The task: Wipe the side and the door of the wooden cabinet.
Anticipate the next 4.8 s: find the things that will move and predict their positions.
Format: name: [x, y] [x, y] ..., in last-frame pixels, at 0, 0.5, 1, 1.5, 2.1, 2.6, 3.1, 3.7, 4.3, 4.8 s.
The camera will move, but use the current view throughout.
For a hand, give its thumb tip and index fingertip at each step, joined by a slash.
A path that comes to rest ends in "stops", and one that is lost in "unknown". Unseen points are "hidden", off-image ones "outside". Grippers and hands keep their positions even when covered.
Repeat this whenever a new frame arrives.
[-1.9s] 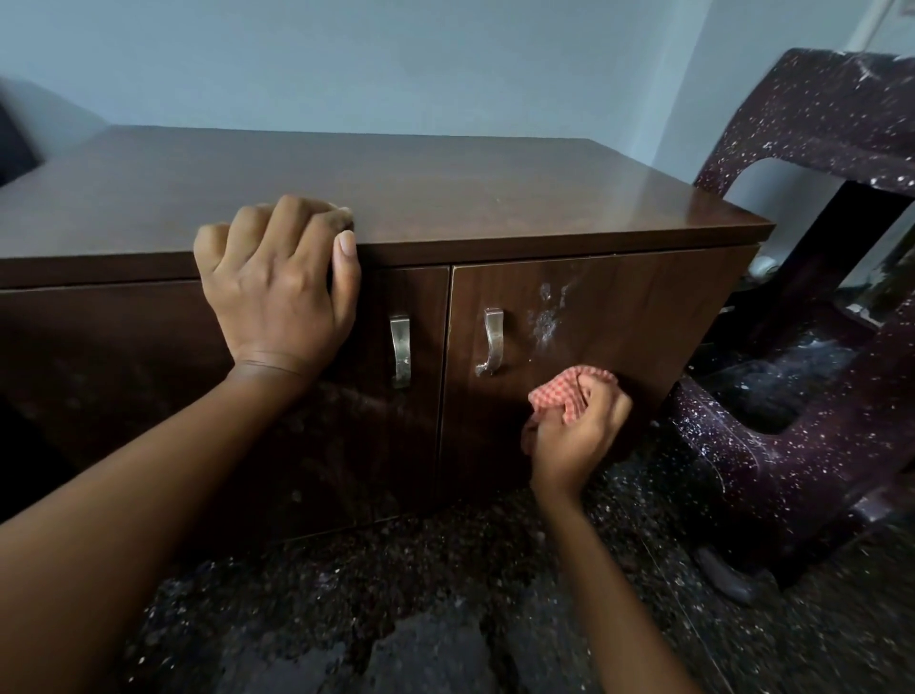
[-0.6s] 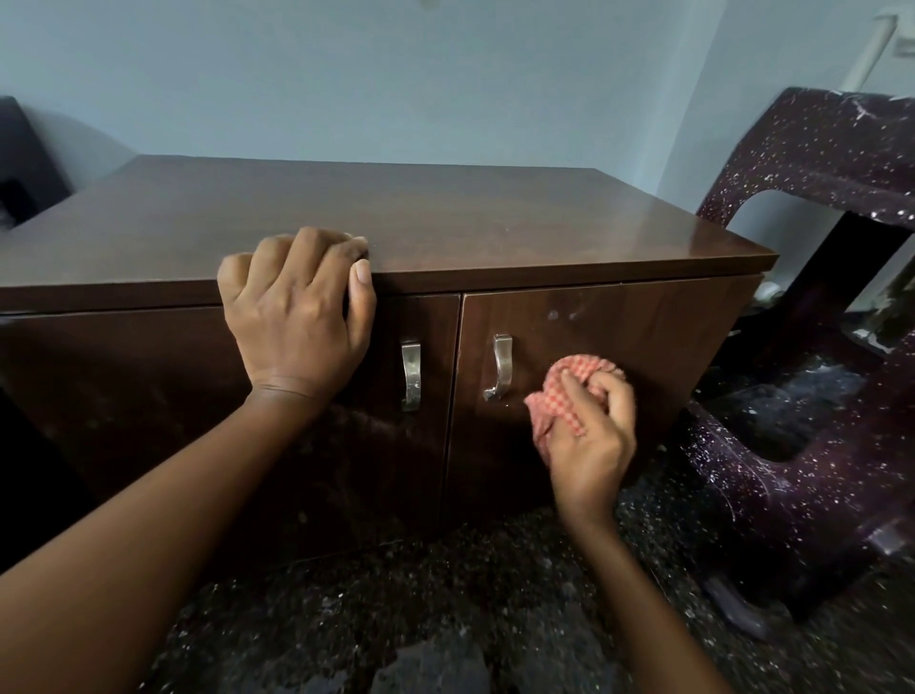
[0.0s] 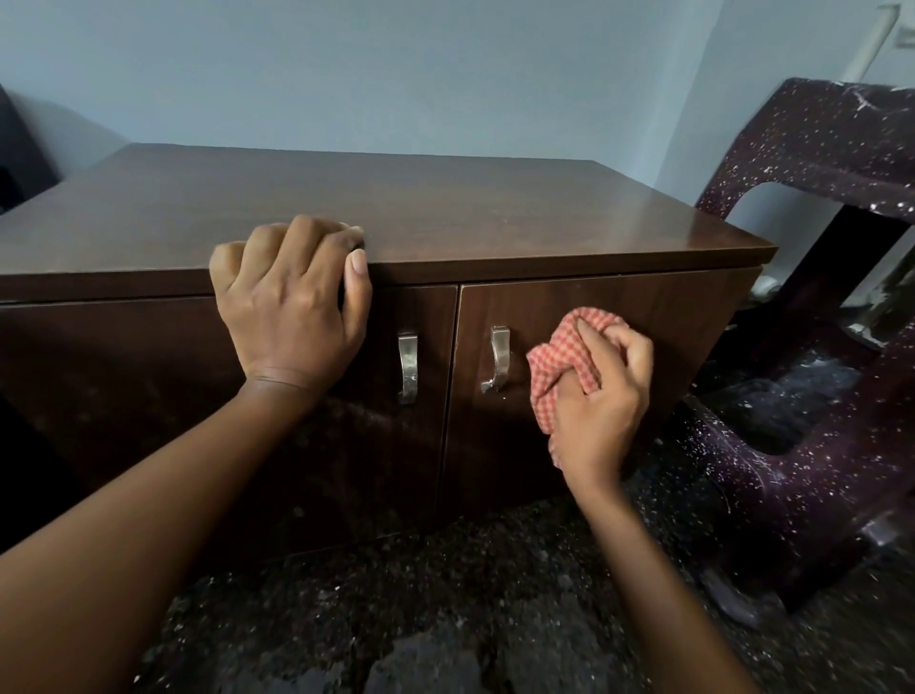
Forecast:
red and white checkered cloth: [566, 361] [488, 420] [460, 512] [526, 428] [542, 408] [490, 379] [492, 505] [454, 515] [637, 467] [463, 515]
left hand: [342, 238]/[345, 236] [340, 237]/[342, 233] [341, 239]/[341, 238] [348, 242]/[346, 243] [347, 240]/[347, 240] [347, 240]/[347, 237] [346, 239]/[345, 241] [342, 239]/[340, 242] [338, 233]/[341, 232] [258, 258]/[280, 227]
right hand: [579, 367]/[578, 323] [498, 417]/[506, 383] [465, 497]/[463, 472] [542, 405]/[538, 366] [562, 402]/[561, 360] [486, 390]/[513, 363] [501, 503]/[509, 475] [461, 514]/[486, 498] [645, 455]/[652, 441] [504, 433]/[463, 433]

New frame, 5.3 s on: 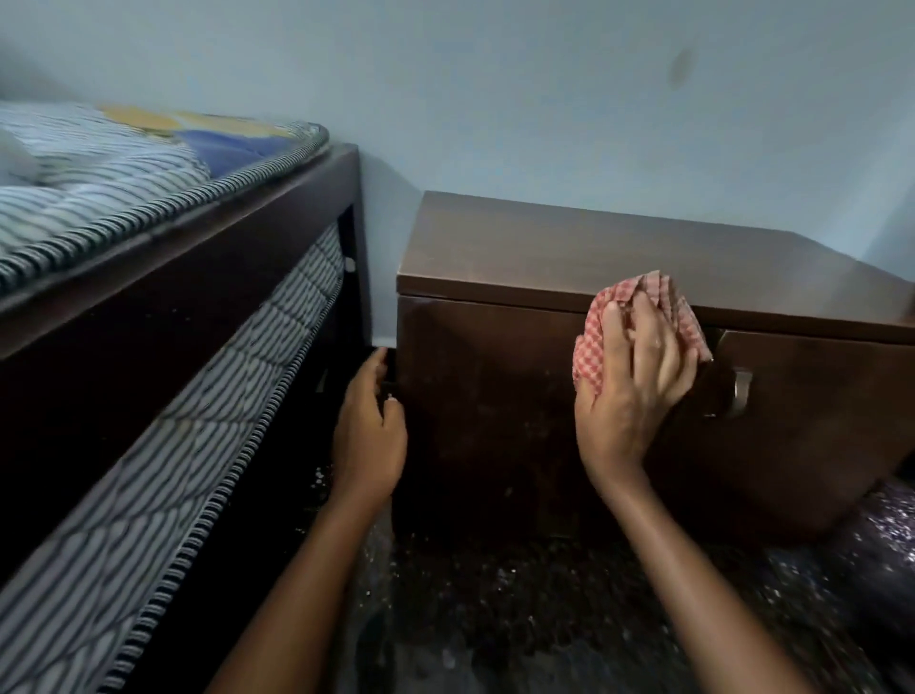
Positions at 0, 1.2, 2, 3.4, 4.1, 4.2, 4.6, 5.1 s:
red and white checkered cloth: [633, 322] [425, 309] [419, 376] [477, 502] [454, 517] [484, 521] [565, 521] [616, 500]
left hand: [388, 396]/[380, 346] [374, 407]/[398, 379] [352, 383]/[378, 372] [361, 407]/[399, 417] [390, 442]/[402, 424] [396, 442]/[401, 420] [421, 443]/[399, 420] [423, 432]/[391, 418]
right hand: [599, 358]/[612, 306] [417, 341]/[384, 318] [418, 405]/[386, 384] [482, 529]/[456, 510] [467, 546]/[459, 532] [497, 552]/[484, 537] [572, 544]/[537, 520] [623, 531]/[580, 508]

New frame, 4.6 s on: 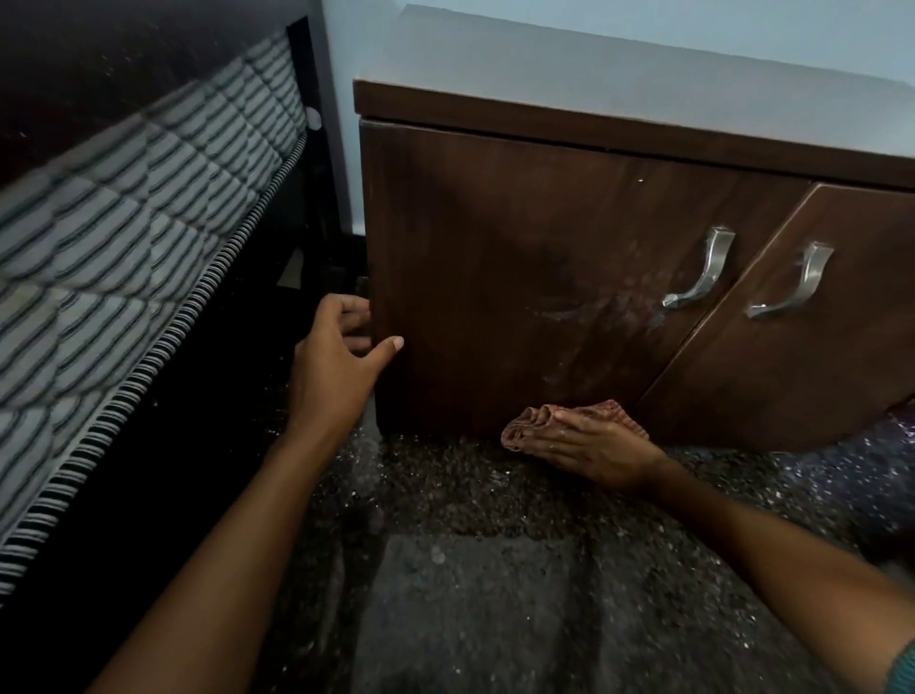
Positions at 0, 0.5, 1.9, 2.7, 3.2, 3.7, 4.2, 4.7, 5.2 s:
red and white checkered cloth: [565, 424] [623, 403] [599, 317] [627, 301] [710, 343] [675, 301] [650, 330] [682, 412] [650, 377]
right hand: [570, 447]/[534, 422] [628, 435]/[582, 411] [529, 332]/[613, 286] [608, 334]/[634, 272] [712, 363]/[750, 312] [667, 309]/[689, 269] [637, 329]/[645, 309] [689, 376]/[690, 352] [668, 352]/[672, 320]

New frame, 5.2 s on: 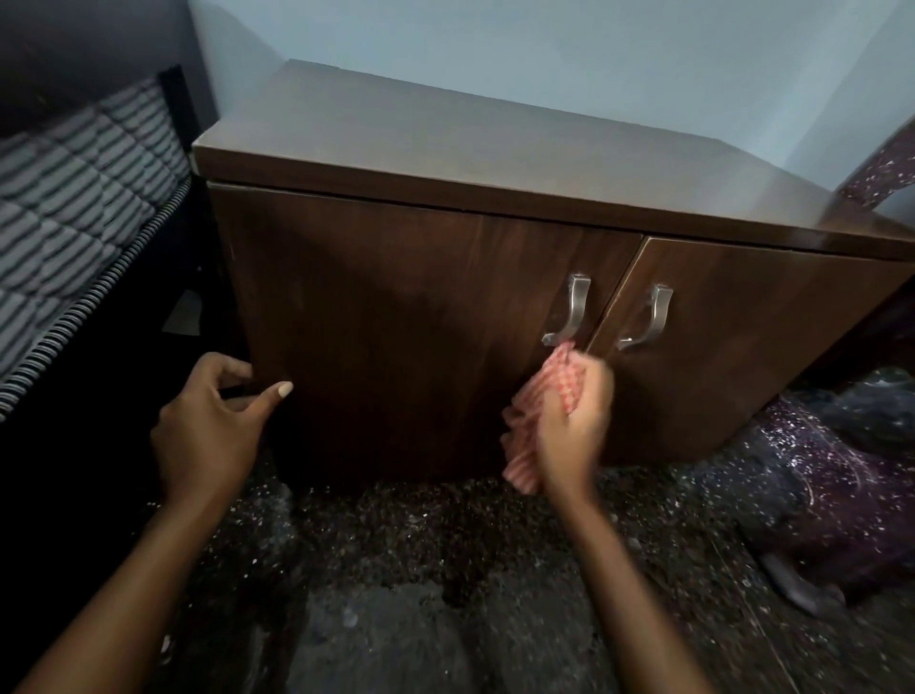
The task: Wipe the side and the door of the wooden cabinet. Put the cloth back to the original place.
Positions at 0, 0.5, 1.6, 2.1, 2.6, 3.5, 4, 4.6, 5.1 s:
red and white checkered cloth: [540, 412] [459, 395] [738, 442] [617, 466] [497, 490] [471, 139] hidden outside outside
right hand: [553, 388]/[557, 356] [433, 400]/[487, 371] [757, 456]/[760, 402] unknown

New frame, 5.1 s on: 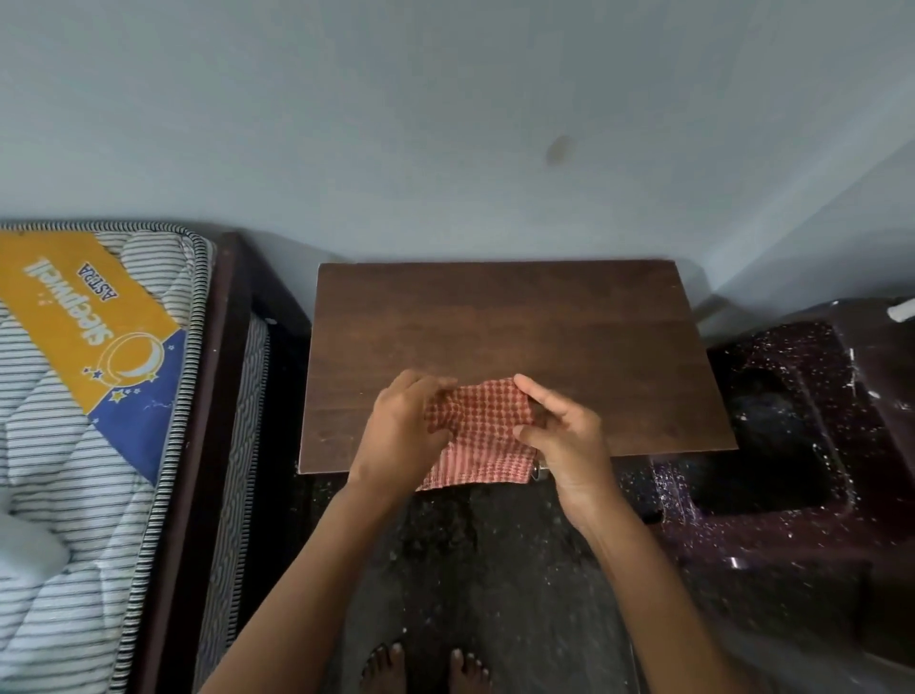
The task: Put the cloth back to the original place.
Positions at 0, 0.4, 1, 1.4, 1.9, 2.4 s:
red and white checkered cloth: [480, 432] [467, 416] [717, 337] outside outside outside
left hand: [440, 434]/[457, 386] [451, 388]/[429, 385] [638, 324]/[673, 243] outside outside outside
right hand: [515, 434]/[510, 379] [522, 381]/[526, 383] [790, 262]/[762, 253] outside outside outside

